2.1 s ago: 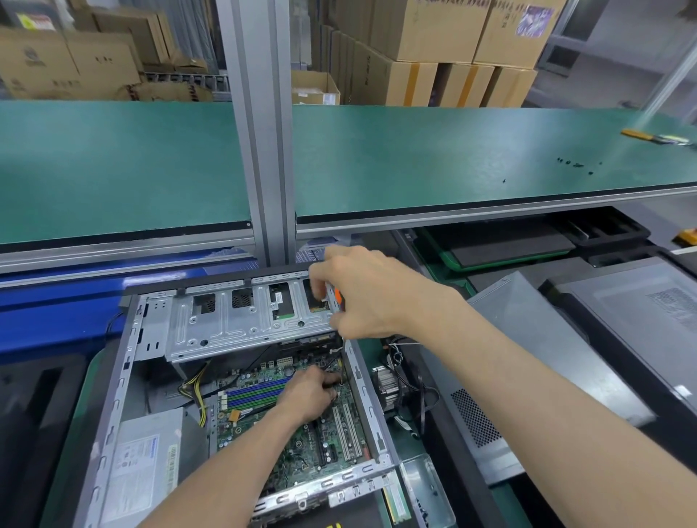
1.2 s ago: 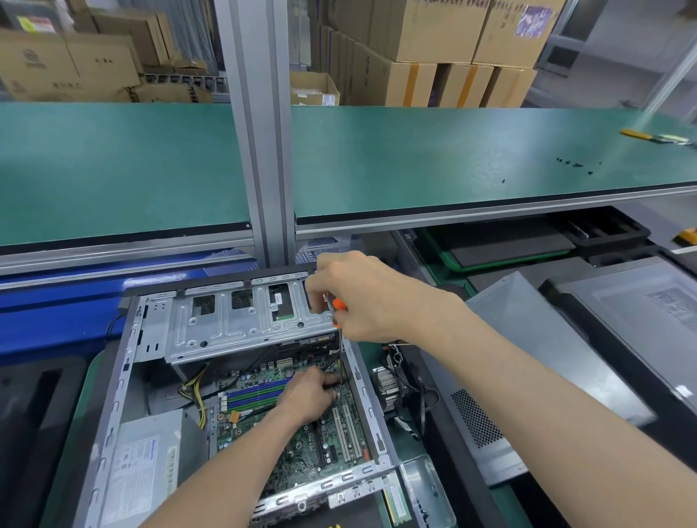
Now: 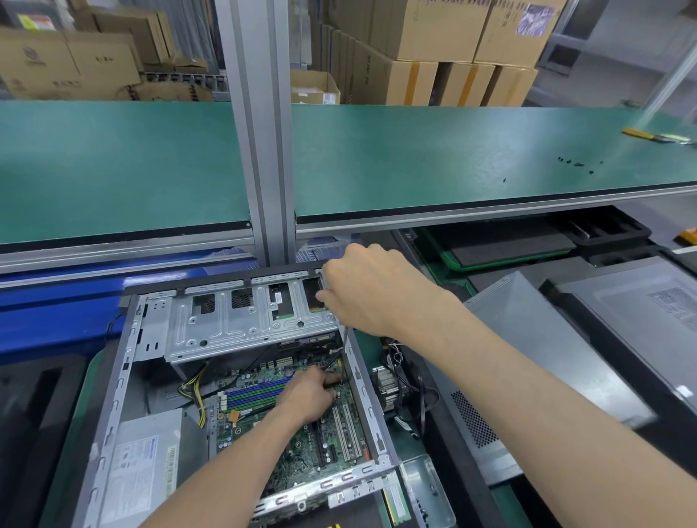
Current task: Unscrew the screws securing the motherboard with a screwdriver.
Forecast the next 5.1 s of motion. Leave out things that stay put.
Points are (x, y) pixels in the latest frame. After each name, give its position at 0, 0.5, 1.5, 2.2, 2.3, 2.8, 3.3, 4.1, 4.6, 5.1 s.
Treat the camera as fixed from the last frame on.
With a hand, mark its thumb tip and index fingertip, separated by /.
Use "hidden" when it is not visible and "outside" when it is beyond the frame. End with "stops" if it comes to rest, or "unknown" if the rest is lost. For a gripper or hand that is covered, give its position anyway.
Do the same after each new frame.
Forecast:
orange and black screwdriver: (341, 328) (341, 325) (344, 329) (346, 325) (346, 318) (332, 316) (332, 319) (326, 312) (323, 319) (319, 322)
left hand: (329, 389)/(337, 371) (342, 381)/(332, 370) (346, 383)/(331, 379) (343, 386)/(331, 389) (341, 392)/(329, 392) (314, 384)/(323, 381) (315, 387)/(325, 373) (328, 387)/(318, 386) (296, 389)/(311, 386) (301, 390)/(311, 382)
right hand: (317, 283)/(339, 282) (316, 281)/(333, 278) (322, 289)/(335, 276) (355, 298)/(343, 278) (356, 289)/(344, 269) (336, 288)/(328, 268) (336, 286)/(327, 268) (331, 275)/(325, 256) (328, 283)/(321, 265) (327, 287)/(319, 271)

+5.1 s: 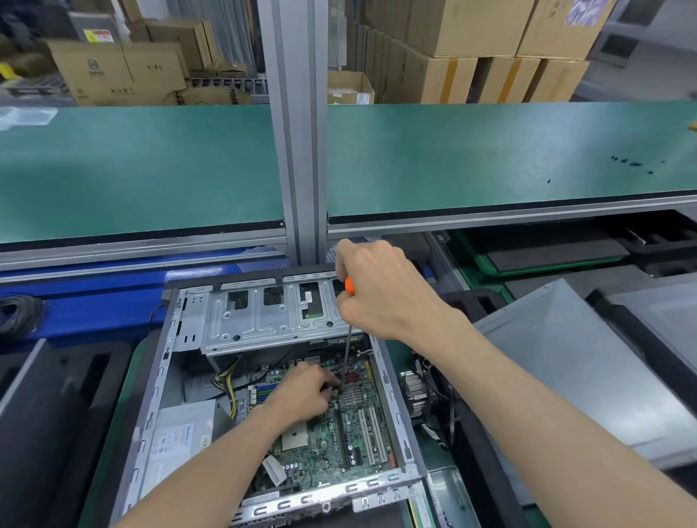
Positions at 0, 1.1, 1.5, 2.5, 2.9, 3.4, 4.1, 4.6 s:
orange and black screwdriver: (350, 324) (342, 309) (292, 310) (215, 366) (204, 387) (199, 405) (195, 412) (196, 419)
left hand: (328, 389)/(338, 382) (330, 373)/(335, 372) (299, 377)/(306, 375) (251, 409)/(243, 409) (235, 446)/(210, 454) (235, 455)/(224, 455) (230, 461)/(221, 460) (231, 467)/(223, 464)
right hand: (358, 289)/(351, 272) (344, 275)/(336, 256) (285, 268)/(280, 249) (182, 334)/(177, 308) (160, 361)/(154, 334) (158, 389)/(152, 360) (155, 398)/(150, 367) (120, 434)/(159, 367)

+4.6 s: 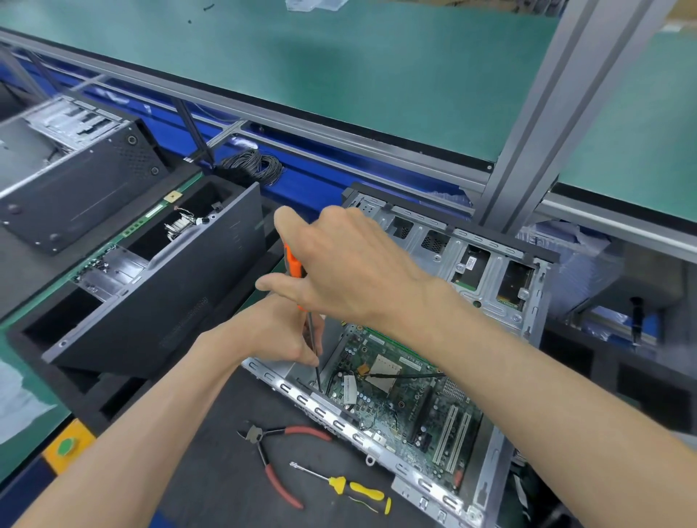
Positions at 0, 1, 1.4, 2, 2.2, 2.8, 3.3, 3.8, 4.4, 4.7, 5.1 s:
orange and black screwdriver: (306, 305) (308, 316) (307, 317) (294, 322) (300, 321) (304, 307) (308, 321) stops
left hand: (319, 360)/(314, 354) (329, 362)/(330, 354) (329, 359)/(329, 353) (327, 362)/(317, 357) (327, 362)/(312, 358) (328, 360)/(313, 350) (331, 361)/(322, 354) (328, 362)/(314, 357) stops
right hand: (253, 276)/(301, 242) (263, 264)/(305, 254) (283, 289)/(293, 286) (246, 269)/(284, 263) (310, 292)/(282, 299) (273, 287)/(304, 272) (265, 266)/(311, 263) (265, 270)/(301, 256) (312, 293)/(284, 287) (286, 271)/(298, 265) (274, 269)/(299, 265)

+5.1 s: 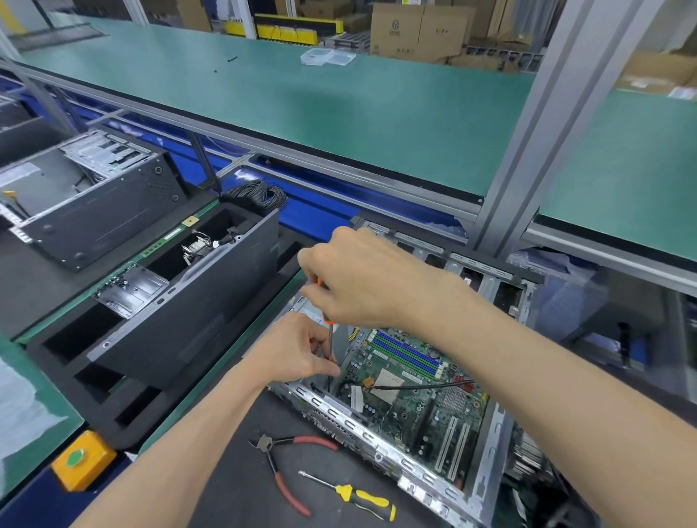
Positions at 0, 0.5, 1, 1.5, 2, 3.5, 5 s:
orange and black screwdriver: (329, 319) (329, 321) (330, 320) (331, 321) (331, 322) (418, 273) (447, 265)
left hand: (343, 368)/(326, 361) (343, 370)/(324, 363) (343, 368)/(324, 363) (343, 370)/(325, 363) (342, 370)/(328, 364) (349, 344)/(345, 341) (388, 312)/(385, 337)
right hand: (303, 277)/(324, 275) (316, 290)/(320, 286) (329, 298)/(312, 294) (333, 308)/(310, 294) (326, 313)/(303, 296) (390, 288)/(389, 314) (422, 280)/(425, 310)

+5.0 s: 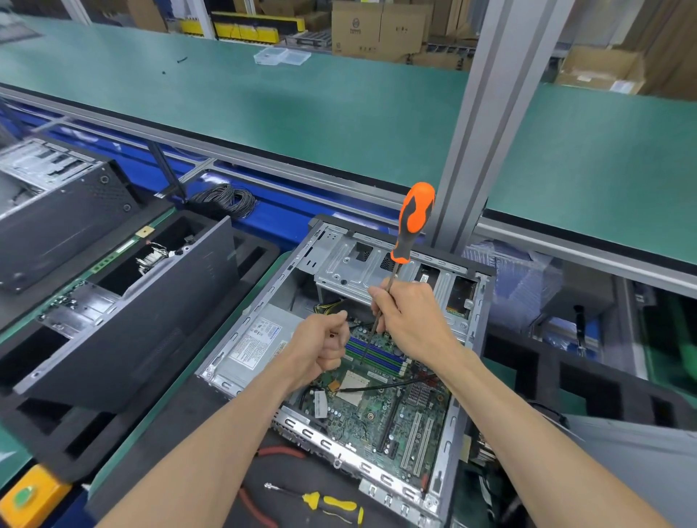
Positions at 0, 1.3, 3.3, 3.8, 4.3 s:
orange and black screwdriver: (397, 265) (404, 324) (395, 353) (400, 379) (411, 419)
left hand: (346, 315)/(342, 341) (395, 425)/(388, 418) (385, 450)/(384, 446) unknown
right hand: (374, 281)/(379, 311) (391, 277)/(401, 237) (357, 295)/(387, 292) (380, 341)/(393, 342) (394, 364)/(407, 383)

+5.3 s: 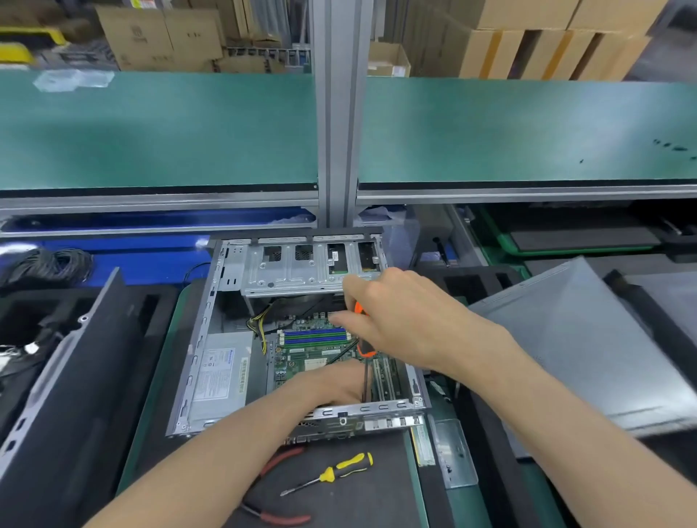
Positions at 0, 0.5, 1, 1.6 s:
orange and black screwdriver: (367, 353) (380, 351) stops
left hand: (358, 391)/(358, 387) (365, 404)/(358, 402) (360, 401)/(354, 396) (349, 369)/(363, 385)
right hand: (330, 307)/(361, 303) (347, 311)/(383, 312) (358, 306)/(377, 308) (393, 331)/(372, 329)

